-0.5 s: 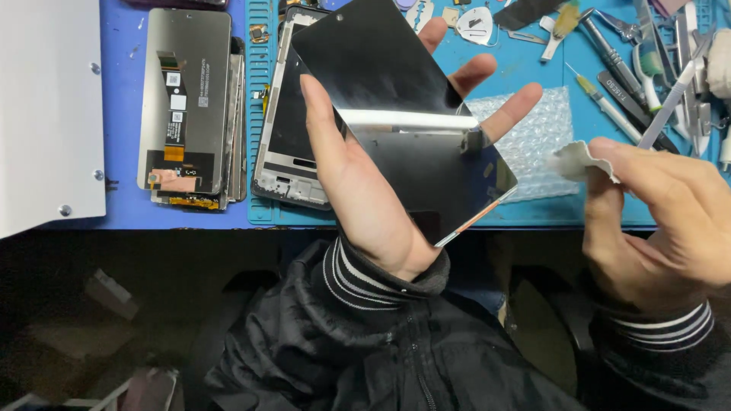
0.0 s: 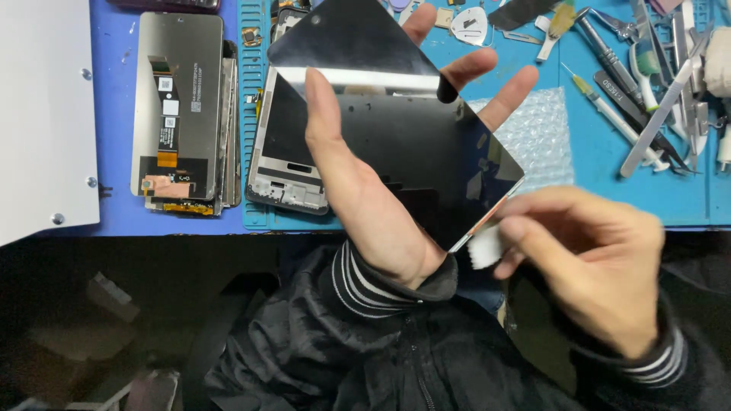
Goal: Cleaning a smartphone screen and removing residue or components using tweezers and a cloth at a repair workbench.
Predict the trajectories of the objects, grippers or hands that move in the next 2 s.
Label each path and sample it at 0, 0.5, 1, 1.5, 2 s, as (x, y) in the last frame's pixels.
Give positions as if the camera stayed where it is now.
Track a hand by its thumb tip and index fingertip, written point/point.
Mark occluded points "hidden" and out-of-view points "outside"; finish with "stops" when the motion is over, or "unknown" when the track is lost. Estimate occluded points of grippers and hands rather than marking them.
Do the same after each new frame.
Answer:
black smartphone screen panel: (397, 123) (481, 201) (516, 241) (480, 220) (452, 189)
small white cleaning cloth: (487, 245) (496, 205) (507, 158) (629, 74) (548, 53)
left hand: (320, 113)/(399, 22) (479, 212)/(441, 102) (418, 154)/(601, 164) (414, 142)/(530, 92) (362, 74)/(500, 47)
right hand: (508, 230)/(504, 211) (657, 154)/(625, 138) (546, 178)/(539, 201) (653, 112)/(666, 25) (553, 120)/(548, 81)

